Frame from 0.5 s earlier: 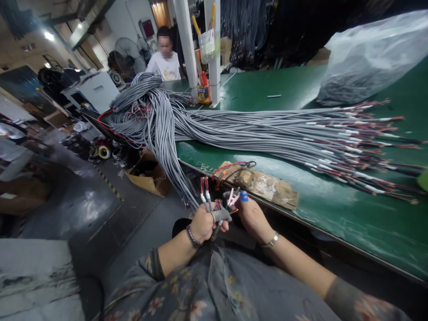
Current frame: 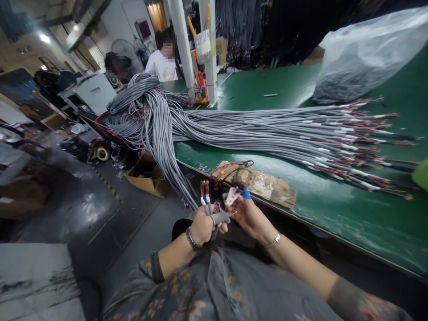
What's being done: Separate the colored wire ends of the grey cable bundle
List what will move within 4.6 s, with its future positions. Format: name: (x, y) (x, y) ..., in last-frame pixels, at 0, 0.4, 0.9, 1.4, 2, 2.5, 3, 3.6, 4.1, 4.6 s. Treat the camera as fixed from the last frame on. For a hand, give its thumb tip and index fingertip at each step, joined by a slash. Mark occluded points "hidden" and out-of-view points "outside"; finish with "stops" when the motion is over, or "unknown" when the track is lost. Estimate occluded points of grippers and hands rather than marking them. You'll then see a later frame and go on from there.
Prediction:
grey cables with colored wire ends: (209, 209) (210, 219) (202, 214) (210, 214) (209, 209) (212, 208) (204, 212) (208, 209) (212, 211) (217, 220)
left hand: (231, 214)/(225, 220) (230, 222)/(224, 232) (221, 212)/(220, 220) (231, 216)/(226, 227) (229, 207)/(226, 217) (232, 207)/(228, 218) (221, 207)/(220, 215) (225, 203)/(223, 212) (228, 209)/(223, 216) (233, 228)/(230, 221)
right hand: (244, 189)/(229, 201) (226, 216)/(226, 221) (234, 205)/(233, 216) (222, 213)/(225, 216) (239, 189)/(221, 196) (238, 188)/(220, 200) (239, 190)/(228, 195) (240, 192)/(228, 200) (240, 189)/(227, 194) (243, 204)/(244, 222)

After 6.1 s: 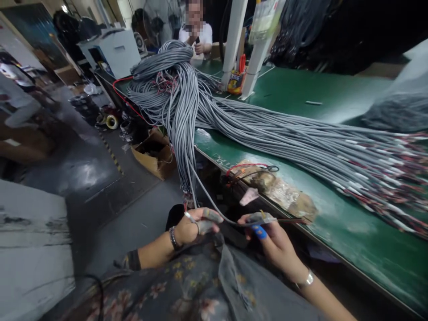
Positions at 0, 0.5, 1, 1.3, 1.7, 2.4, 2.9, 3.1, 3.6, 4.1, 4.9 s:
grey cables with colored wire ends: (226, 220) (215, 208) (216, 211) (216, 215) (219, 216) (212, 208) (214, 209) (216, 209) (223, 200) (223, 200) (223, 205)
left hand: (216, 223)/(221, 218) (229, 207)/(232, 207) (236, 209)/(234, 216) (236, 217)/(226, 222) (242, 226)/(228, 230) (233, 208)/(226, 217) (235, 210)/(225, 220) (239, 215)/(227, 223) (241, 212)/(234, 215) (240, 212)/(235, 215) (248, 211)/(236, 215)
right hand: (252, 227)/(240, 222) (224, 222)/(221, 227) (225, 226)/(223, 229) (236, 215)/(233, 215) (230, 216)/(231, 220) (236, 216)/(236, 220) (241, 211)/(237, 215) (258, 202)/(239, 208) (255, 190)/(241, 196) (259, 188)/(239, 195) (253, 192)/(243, 200)

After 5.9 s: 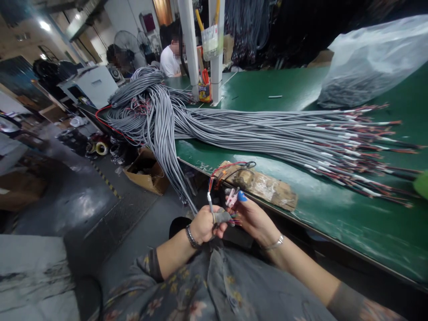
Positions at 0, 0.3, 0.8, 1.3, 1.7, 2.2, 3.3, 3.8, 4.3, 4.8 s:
left hand: (234, 214)/(226, 220) (233, 213)/(225, 221) (232, 210)/(225, 223) (234, 209)/(227, 221) (229, 212)/(222, 225) (226, 207)/(221, 218) (228, 214)/(221, 226) (236, 224)/(225, 233) (231, 214)/(223, 225) (235, 210)/(228, 220)
right hand: (239, 193)/(230, 195) (240, 189)/(229, 194) (238, 192)/(231, 199) (237, 193)/(230, 200) (239, 190)/(230, 198) (239, 191)/(227, 196) (237, 201)/(227, 211) (225, 213)/(227, 218) (238, 197)/(230, 206) (235, 192)/(229, 203)

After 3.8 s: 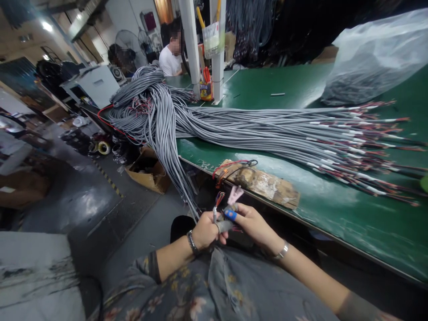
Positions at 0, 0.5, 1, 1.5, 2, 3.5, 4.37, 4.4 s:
grey cables with colored wire ends: (215, 215) (210, 213) (213, 207) (215, 207) (207, 211) (214, 215) (206, 214) (205, 214)
left hand: (237, 222)/(226, 231) (232, 212)/(224, 224) (236, 208)/(229, 218) (237, 208)/(228, 219) (227, 208)/(223, 219) (236, 219)/(225, 228) (224, 209)/(222, 218) (223, 209)/(221, 218)
right hand: (226, 211)/(228, 217) (239, 195)/(231, 204) (236, 190)/(230, 202) (238, 189)/(229, 198) (237, 188)/(231, 197) (228, 210)/(228, 215) (223, 209)/(227, 214) (223, 209)/(227, 214)

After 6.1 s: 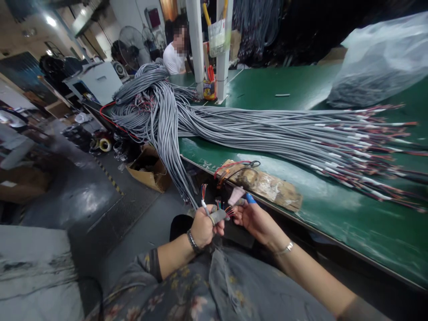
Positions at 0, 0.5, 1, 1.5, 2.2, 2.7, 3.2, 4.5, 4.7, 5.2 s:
left hand: (228, 209)/(222, 219) (231, 205)/(227, 215) (233, 206)/(225, 215) (231, 210)/(223, 220) (231, 203)/(225, 215) (229, 209)/(224, 219) (235, 217)/(225, 223) (225, 209)/(223, 218) (234, 209)/(230, 219) (236, 207)/(231, 217)
right hand: (240, 194)/(233, 205) (243, 188)/(236, 202) (242, 187)/(231, 197) (246, 190)/(231, 196) (240, 189)/(232, 193) (240, 197)/(229, 207) (232, 209)/(230, 215) (243, 198)/(234, 204) (243, 190)/(232, 199) (241, 188)/(233, 195)

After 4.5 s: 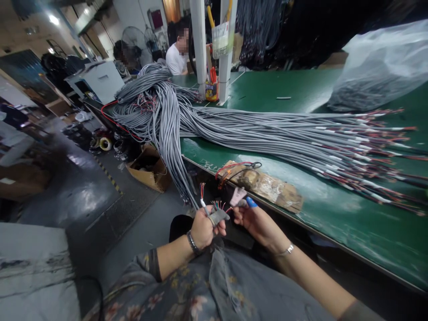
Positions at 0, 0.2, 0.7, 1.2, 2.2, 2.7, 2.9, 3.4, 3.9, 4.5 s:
grey cables with colored wire ends: (207, 210) (214, 208) (215, 207) (212, 210) (216, 209) (214, 214) (211, 213) (209, 209) (213, 208) (206, 210)
left hand: (227, 209)/(224, 218) (235, 209)/(231, 219) (238, 207)/(232, 217) (233, 208)/(228, 218) (236, 207)/(228, 218) (231, 212)/(225, 222) (229, 210)/(223, 222) (227, 205)/(225, 215) (230, 203)/(227, 213) (224, 207)/(222, 215)
right hand: (245, 199)/(235, 205) (244, 190)/(234, 199) (243, 188)/(234, 196) (242, 190)/(233, 194) (241, 189)/(229, 194) (233, 213)/(233, 216) (230, 210)/(233, 216) (249, 192)/(233, 198) (244, 188)/(230, 194) (250, 191)/(232, 195)

